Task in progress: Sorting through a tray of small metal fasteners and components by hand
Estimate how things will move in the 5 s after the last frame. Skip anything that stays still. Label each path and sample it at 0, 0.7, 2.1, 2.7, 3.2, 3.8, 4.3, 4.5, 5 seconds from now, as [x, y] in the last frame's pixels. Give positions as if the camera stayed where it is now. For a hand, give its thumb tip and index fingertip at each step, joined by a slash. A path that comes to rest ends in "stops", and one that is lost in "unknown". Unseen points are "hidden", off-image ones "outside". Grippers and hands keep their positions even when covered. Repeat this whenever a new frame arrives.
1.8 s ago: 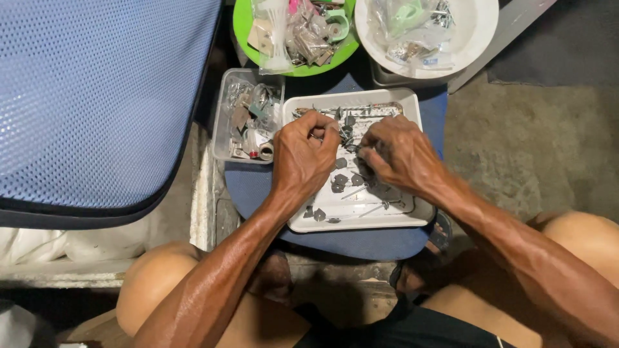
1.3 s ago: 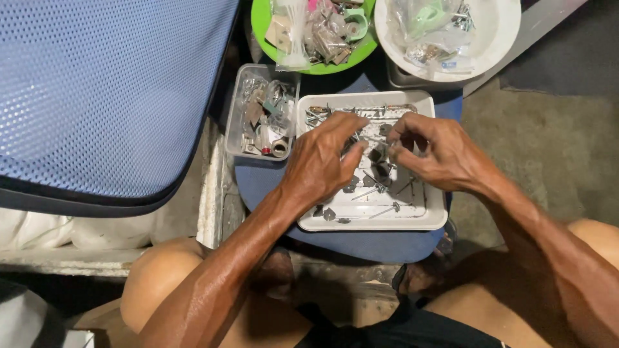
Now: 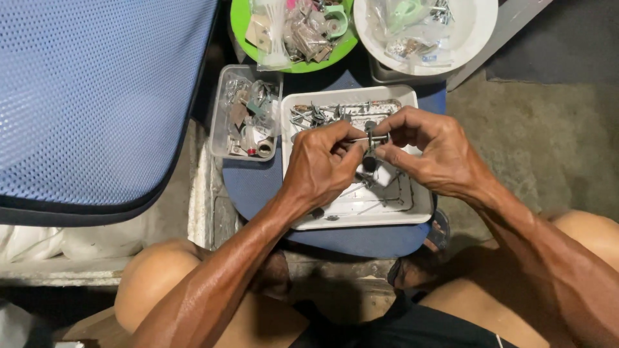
metal roofing nail with washer: [370, 139] [378, 180] hidden hidden hidden hidden hidden hidden hidden
left hand: [359, 148]/[366, 144] [336, 162]/[329, 158] [353, 153]/[355, 154] [352, 157]/[352, 156] [353, 157]/[349, 154] [326, 155]/[330, 148] [327, 149]/[331, 150] [353, 151]/[356, 154] [361, 166]/[362, 165]
right hand: [378, 155]/[376, 137] [390, 181]/[390, 174] [388, 153]/[381, 135] [374, 157]/[375, 142] [385, 149]/[386, 148] [393, 167]/[387, 154] [385, 154]/[385, 144] [385, 146]/[378, 135] [369, 167]/[366, 159]

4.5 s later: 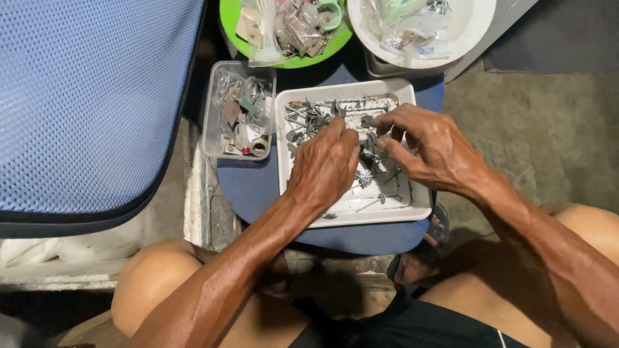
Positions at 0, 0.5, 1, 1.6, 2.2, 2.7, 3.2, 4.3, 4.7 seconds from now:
metal roofing nail with washer: hidden [374, 155] [365, 144] hidden hidden hidden hidden hidden hidden
metal roofing nail with washer: hidden hidden hidden hidden hidden [343, 125] [361, 123] [373, 136] [386, 145]
left hand: [350, 145]/[352, 148] [358, 161]/[358, 159] [376, 145]/[367, 136] [318, 158]/[322, 156] [330, 151]/[321, 148] [329, 154]/[321, 149] [347, 137]/[355, 132] [371, 144]/[366, 134] [335, 150]/[331, 143]
right hand: [382, 139]/[375, 128] [366, 162]/[363, 153] [373, 144]/[377, 141] [377, 153]/[372, 146] [347, 137]/[343, 122] [348, 130]/[349, 122] [369, 116]/[364, 107] [370, 139]/[370, 131] [394, 150]/[394, 147]

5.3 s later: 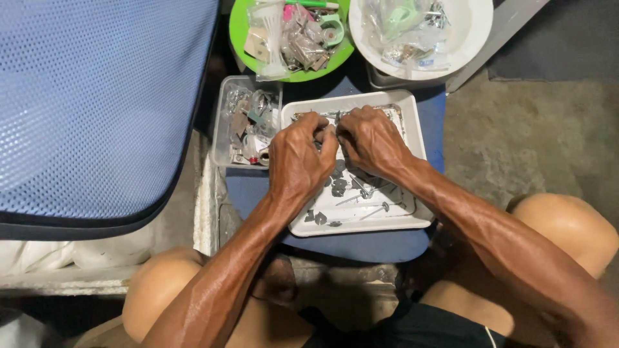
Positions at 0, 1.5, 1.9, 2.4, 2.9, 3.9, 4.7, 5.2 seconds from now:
metal roofing nail with washer: hidden hidden hidden hidden [353, 122] [377, 154] hidden hidden
left hand: [324, 128]/[329, 126] [359, 150]/[362, 146] [351, 143]/[352, 135] [321, 132]/[330, 131] [325, 127]/[330, 117] [368, 158]/[370, 161] [341, 122]/[335, 121] [330, 117]/[337, 120]
right hand: [346, 140]/[346, 137] [375, 142]/[372, 138] [395, 139]/[397, 132] [374, 120]/[372, 113] [361, 128]/[360, 115] [382, 164]/[380, 150] [396, 171]/[396, 165] [329, 161]/[340, 153]

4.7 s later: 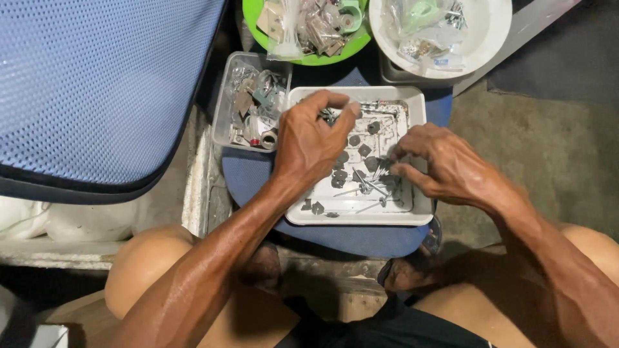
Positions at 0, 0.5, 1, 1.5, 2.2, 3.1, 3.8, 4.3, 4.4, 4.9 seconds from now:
metal roofing nail with washer: hidden hidden hidden hidden hidden [365, 118] [362, 134] [371, 129] [367, 142] hidden
left hand: [355, 111]/[347, 111] [344, 105]/[349, 109] [345, 133]/[357, 116] [365, 145]/[366, 147] [344, 119]/[347, 120] [344, 128]/[358, 124] [350, 138]/[352, 139] [358, 130]/[355, 130] [352, 135]/[351, 140] [337, 129]/[332, 127]
right hand: [400, 168]/[400, 162] [330, 153]/[342, 145] [379, 139]/[377, 130] [382, 147]/[379, 139] [379, 170]/[382, 170] [373, 116]/[364, 106] [364, 142]/[360, 131] [375, 131]/[375, 127] [373, 142]/[372, 143] [353, 130]/[352, 114]

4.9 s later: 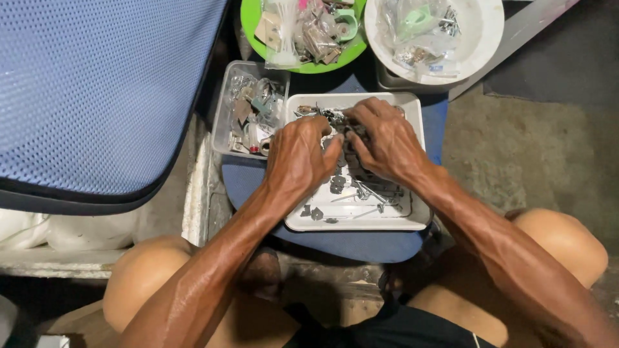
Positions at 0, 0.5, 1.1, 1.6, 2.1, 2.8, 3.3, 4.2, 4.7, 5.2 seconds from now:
metal roofing nail with washer: hidden hidden hidden hidden [356, 122] [381, 139] [375, 132] hidden hidden hidden
left hand: [335, 137]/[330, 135] [345, 138]/[344, 121] [365, 160]/[363, 152] [339, 172]/[339, 163] [333, 147]/[342, 135] [361, 142]/[362, 139] [360, 134]/[358, 135] [334, 97]/[330, 109] [323, 104]/[328, 101] [346, 134]/[352, 144]
right hand: [351, 138]/[349, 121] [346, 141]/[351, 130] [374, 159]/[374, 154] [371, 146]/[369, 138] [367, 133]/[364, 128] [391, 143]/[386, 135] [385, 137]/[385, 130] [346, 146]/[343, 139] [335, 145]/[331, 135] [384, 134]/[384, 121]

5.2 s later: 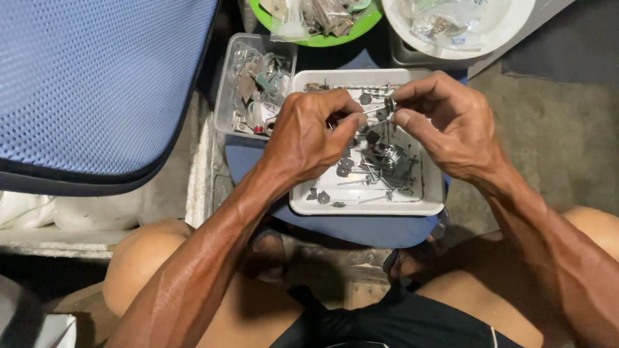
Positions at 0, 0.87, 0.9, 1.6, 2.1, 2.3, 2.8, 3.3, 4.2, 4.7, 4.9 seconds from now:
metal roofing nail with washer: [381, 108] [393, 128] [392, 127] hidden hidden hidden hidden hidden hidden hidden hidden
metal roofing nail with washer: hidden hidden hidden hidden [370, 98] [381, 102] [400, 126] [391, 118] hidden hidden hidden
metal roofing nail with washer: hidden hidden hidden hidden hidden hidden hidden hidden hidden [364, 101] [379, 106]
left hand: [356, 113]/[362, 124] [387, 137]/[384, 128] [386, 138]/[382, 130] [336, 77]/[340, 80] [351, 104]/[359, 100] [357, 110]/[365, 110] [377, 124]/[380, 124] [388, 129]/[378, 120] [345, 70]/[347, 77] [338, 99]/[347, 96] [353, 111]/[362, 111]
right hand: [397, 113]/[398, 99] [383, 132]/[391, 127] [383, 133]/[390, 129] [346, 111]/[346, 102] [381, 108]/[384, 97] [395, 104]/[388, 89] [384, 131]/[389, 121] [379, 120]/[386, 114] [313, 138]/[321, 130] [382, 109]/[367, 97] [397, 109]/[386, 89]

